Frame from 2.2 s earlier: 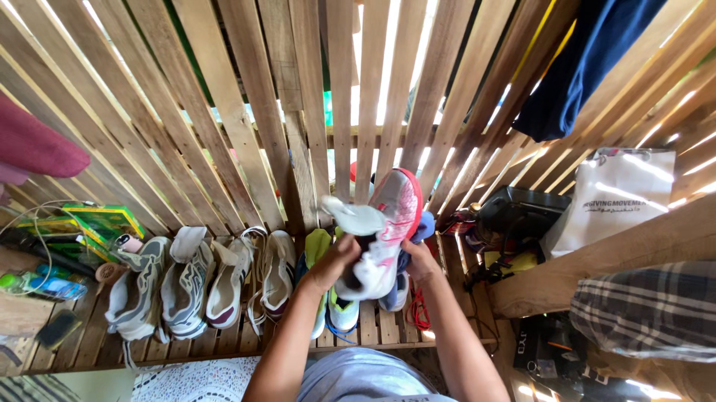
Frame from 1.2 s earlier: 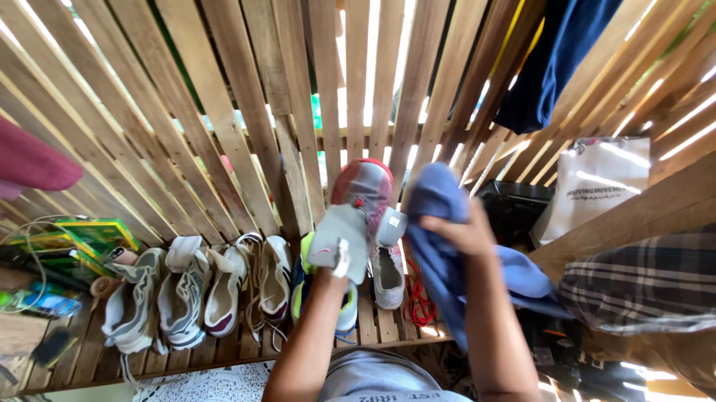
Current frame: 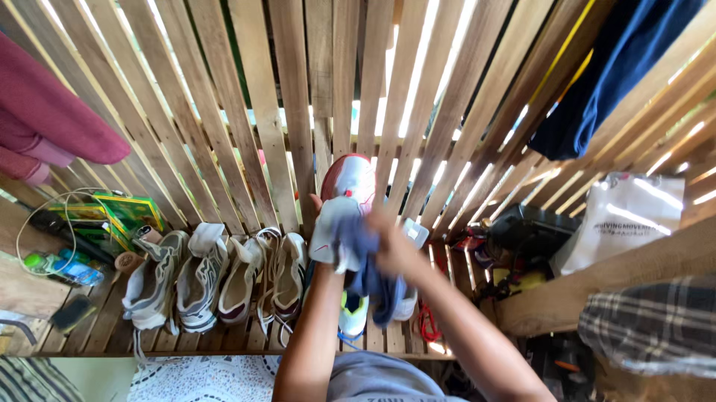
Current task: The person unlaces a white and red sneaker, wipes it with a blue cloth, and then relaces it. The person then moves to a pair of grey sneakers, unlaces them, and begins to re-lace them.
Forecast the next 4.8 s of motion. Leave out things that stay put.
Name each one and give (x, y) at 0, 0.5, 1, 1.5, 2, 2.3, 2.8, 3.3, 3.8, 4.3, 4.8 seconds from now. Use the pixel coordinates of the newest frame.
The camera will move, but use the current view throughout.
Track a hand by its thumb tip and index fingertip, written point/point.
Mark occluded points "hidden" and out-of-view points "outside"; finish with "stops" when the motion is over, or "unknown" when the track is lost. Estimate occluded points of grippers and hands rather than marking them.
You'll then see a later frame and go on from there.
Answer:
white and red sneaker: (347, 203) (341, 212) (351, 217) (357, 221) (348, 233) (348, 237) (335, 220) (337, 205) (390, 260) (383, 260) (377, 254)
blue cloth: (371, 262) (384, 270) (388, 283) (392, 266) (396, 263) (359, 203) (388, 270) (379, 305) (412, 223) (418, 242) (415, 242)
left hand: (319, 200)/(341, 186) (317, 211)/(330, 196) (314, 210)/(320, 194) (320, 212)/(323, 196) (318, 222)/(329, 208) (310, 214)/(323, 199) (312, 220)/(330, 222) (308, 210)/(329, 210) (340, 220)/(391, 220) (358, 226)/(384, 221) (352, 227)/(386, 225)
right hand: (372, 249)/(357, 231) (385, 256)/(386, 244) (390, 263)/(392, 247) (378, 226)/(377, 209) (372, 223)/(370, 216) (335, 194)/(343, 173) (373, 211)/(375, 200) (385, 246)/(365, 252) (417, 212)/(411, 210) (393, 175)/(400, 170) (409, 181)/(414, 179)

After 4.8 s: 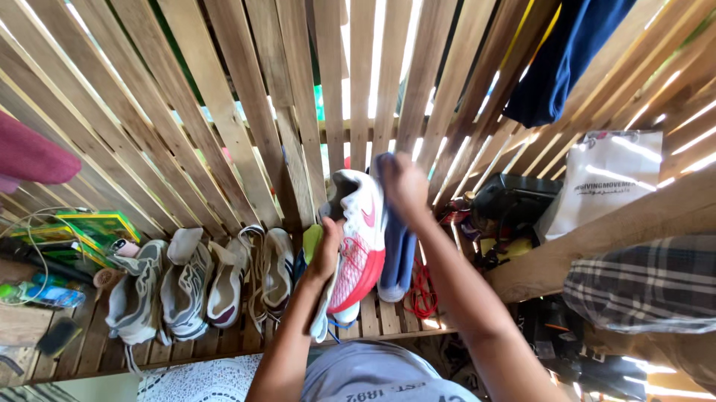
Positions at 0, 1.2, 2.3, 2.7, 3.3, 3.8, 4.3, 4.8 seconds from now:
white and red sneaker: (356, 246) (325, 190) (336, 228) (332, 221) (301, 230) (280, 206) (285, 191) (290, 232)
blue cloth: (395, 229) (406, 262) (380, 261) (388, 234) (335, 255) (363, 269) (342, 282) (352, 250)
left hand: (326, 222)/(363, 215) (266, 183)/(319, 168) (303, 209)/(321, 203) (312, 200)/(307, 183) (265, 187)/(281, 174) (229, 174)/(248, 154) (253, 177)/(259, 159) (290, 211)/(287, 205)
right hand: (382, 168)/(388, 165) (363, 245)/(359, 236) (356, 221)/(352, 219) (407, 178)/(394, 186) (331, 239)/(325, 227) (326, 286)/(322, 275) (338, 243)/(325, 225) (317, 210)/(317, 195)

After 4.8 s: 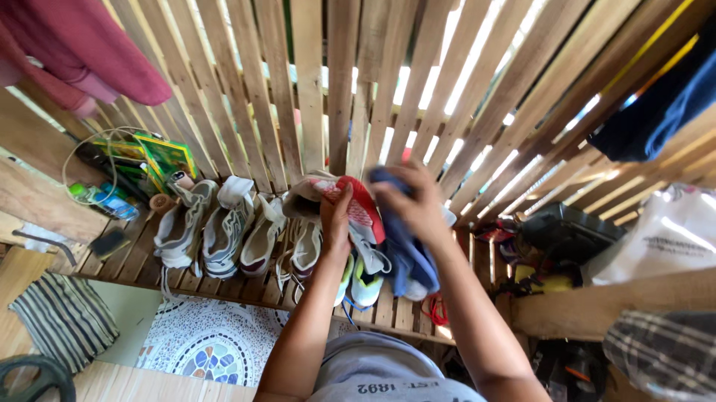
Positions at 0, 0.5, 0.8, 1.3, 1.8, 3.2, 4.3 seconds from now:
white and red sneaker: (341, 208) (350, 214) (361, 203) (359, 209) (361, 223) (400, 185) (401, 207)
blue cloth: (405, 240) (391, 257) (434, 238) (413, 238) (495, 208) (493, 245) (539, 266)
left hand: (347, 187)/(345, 181) (323, 183)/(338, 182) (342, 196)/(358, 194) (334, 199)/(351, 191) (338, 200)/(361, 193) (361, 170)/(375, 158) (369, 191)/(382, 186)
right hand: (381, 193)/(383, 178) (396, 225)/(402, 208) (353, 234)/(349, 217) (386, 233)/(393, 213) (572, 154)/(571, 140) (517, 203)/(521, 189) (578, 244)/(603, 236)

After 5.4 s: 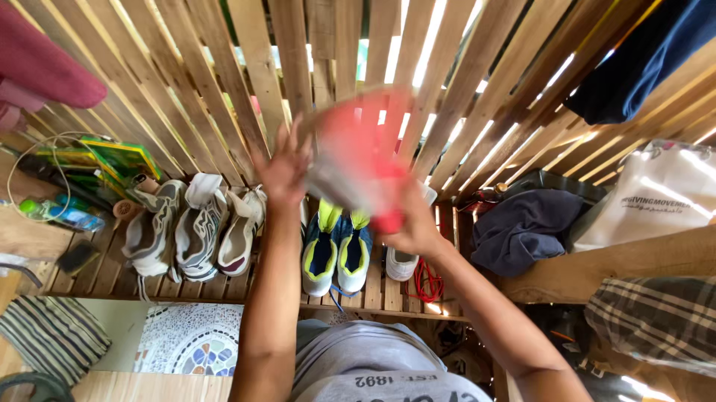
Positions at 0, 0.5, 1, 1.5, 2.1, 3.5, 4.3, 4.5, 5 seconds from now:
white and red sneaker: (358, 156) (329, 172) (323, 170) (382, 175) (400, 180) (453, 252) (446, 250) (437, 252) (431, 240)
left hand: (243, 148)/(287, 130) (193, 117)/(243, 82) (192, 123)/(254, 90) (362, 206)/(331, 163) (371, 195)/(337, 146) (400, 223)/(417, 199) (413, 257)/(412, 258) (393, 253)/(397, 257) (354, 250)/(373, 254)
right hand: (372, 232)/(379, 185) (347, 237)/(351, 188) (336, 246)/(349, 186) (414, 212)/(389, 190) (426, 226)/(405, 194) (504, 214)/(473, 226) (457, 274)/(456, 268) (449, 272)/(445, 272) (435, 244)/(445, 239)

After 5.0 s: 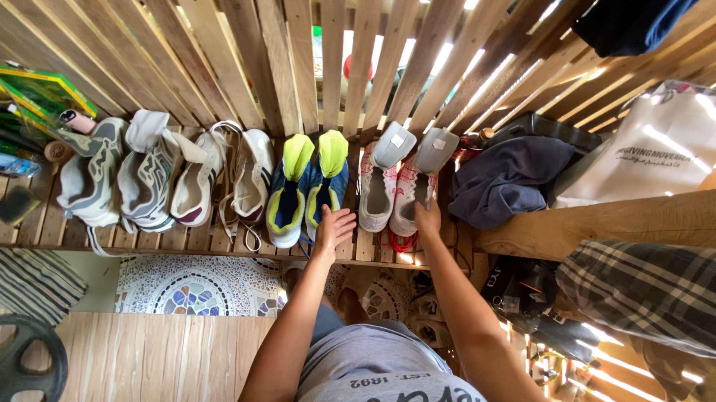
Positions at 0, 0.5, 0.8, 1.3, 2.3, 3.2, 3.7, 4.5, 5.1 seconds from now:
grey shoelace: hidden hidden hidden hidden (10, 246) outside (24, 186) outside outside
left hand: (325, 205)/(347, 209) (291, 181)/(327, 170) (271, 193)/(266, 159) (131, 211)/(136, 209) (3, 222)/(6, 217) (28, 163)/(26, 143) (13, 194)/(6, 187) outside outside
right hand: (416, 200)/(427, 193) (336, 181)/(335, 167) (294, 148)/(252, 139) (235, 137)/(224, 138) (63, 217)/(74, 212) outside (5, 173)/(14, 168) outside (232, 114)/(217, 96)

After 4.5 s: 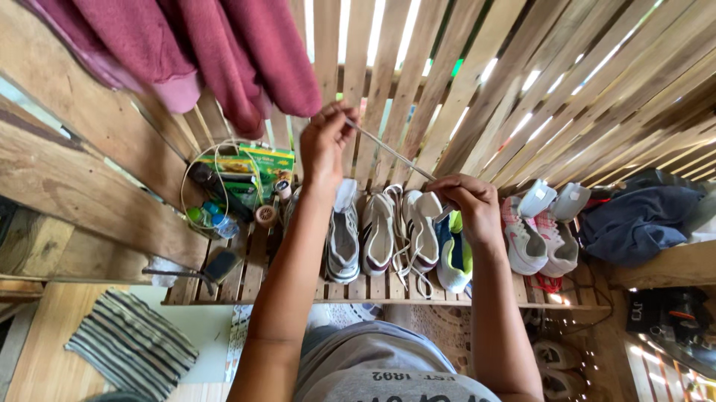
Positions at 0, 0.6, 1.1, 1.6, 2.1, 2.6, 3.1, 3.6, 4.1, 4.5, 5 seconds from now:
grey sneaker: (293, 210) (293, 210) (293, 210) (293, 210) (293, 210) (293, 210) (293, 210) (293, 210) (298, 220) (297, 225) (344, 157)
grey shoelace: (389, 150) (418, 139) (312, 93) (378, 139) (417, 199) (434, 138) (399, 180) (346, 219) (403, 183) (430, 213) hidden
left hand: (339, 118)/(342, 107) (262, 104)/(260, 94) (350, 122)/(353, 121) (349, 158)/(349, 138) (365, 166)/(364, 162) (299, 155)/(301, 158) (377, 199)/(375, 202) (361, 241)/(362, 240) (310, 217)/(302, 210) (301, 214)/(297, 216) (355, 192)/(357, 184)
right hand: (449, 189)/(434, 186) (567, 169)/(554, 159) (431, 146)/(411, 144) (434, 108)/(425, 109) (488, 127)/(455, 130) (603, 119)/(596, 137) (432, 166)/(428, 162) (351, 210)/(347, 213) (402, 178)/(399, 179) (389, 196)/(388, 201) (355, 183)/(366, 171)

